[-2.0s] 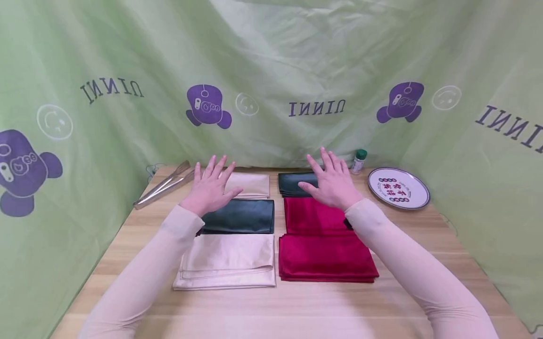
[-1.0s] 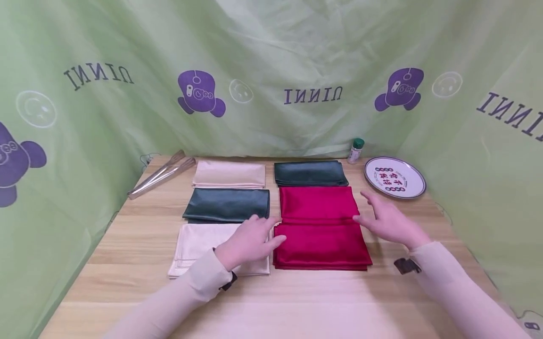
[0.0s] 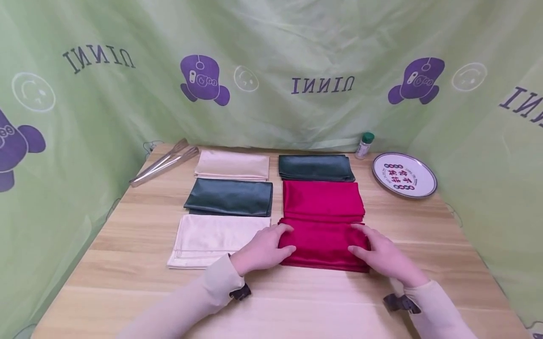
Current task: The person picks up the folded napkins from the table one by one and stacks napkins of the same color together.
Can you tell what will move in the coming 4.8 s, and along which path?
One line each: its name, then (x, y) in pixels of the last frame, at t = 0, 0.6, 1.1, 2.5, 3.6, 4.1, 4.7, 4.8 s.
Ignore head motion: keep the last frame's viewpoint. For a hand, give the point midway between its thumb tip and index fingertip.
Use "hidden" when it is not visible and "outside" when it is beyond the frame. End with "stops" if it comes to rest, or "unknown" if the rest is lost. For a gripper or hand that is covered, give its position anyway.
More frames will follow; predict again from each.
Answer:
folded red satin napkin: (323, 246) (325, 241) (327, 213) (321, 199) stops
left hand: (294, 240) (291, 233) (292, 205) (280, 187) (179, 227) (186, 229) (178, 231) (176, 230)
right hand: (350, 237) (359, 233) (364, 203) (365, 190) (265, 239) (252, 241) (253, 234) (253, 234)

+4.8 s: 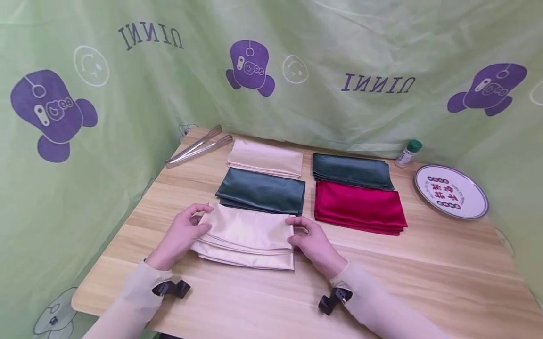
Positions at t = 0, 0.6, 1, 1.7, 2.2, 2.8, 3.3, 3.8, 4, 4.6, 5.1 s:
folded pale pink satin napkin: (248, 236) (253, 197) (267, 161) (271, 153) stops
folded dark green satin napkin: (262, 192) (262, 192) (262, 192) (262, 192) (262, 192) (262, 192) (264, 193) (260, 197) (260, 195) (273, 187) (320, 172)
left hand: (211, 219) (215, 184) (232, 152) (241, 143) (230, 156) (230, 180) (237, 188) (230, 189) (228, 187) (240, 177) (287, 159)
right hand: (287, 233) (298, 194) (305, 159) (303, 153) (303, 164) (298, 189) (290, 202) (289, 197) (290, 196) (307, 185) (352, 173)

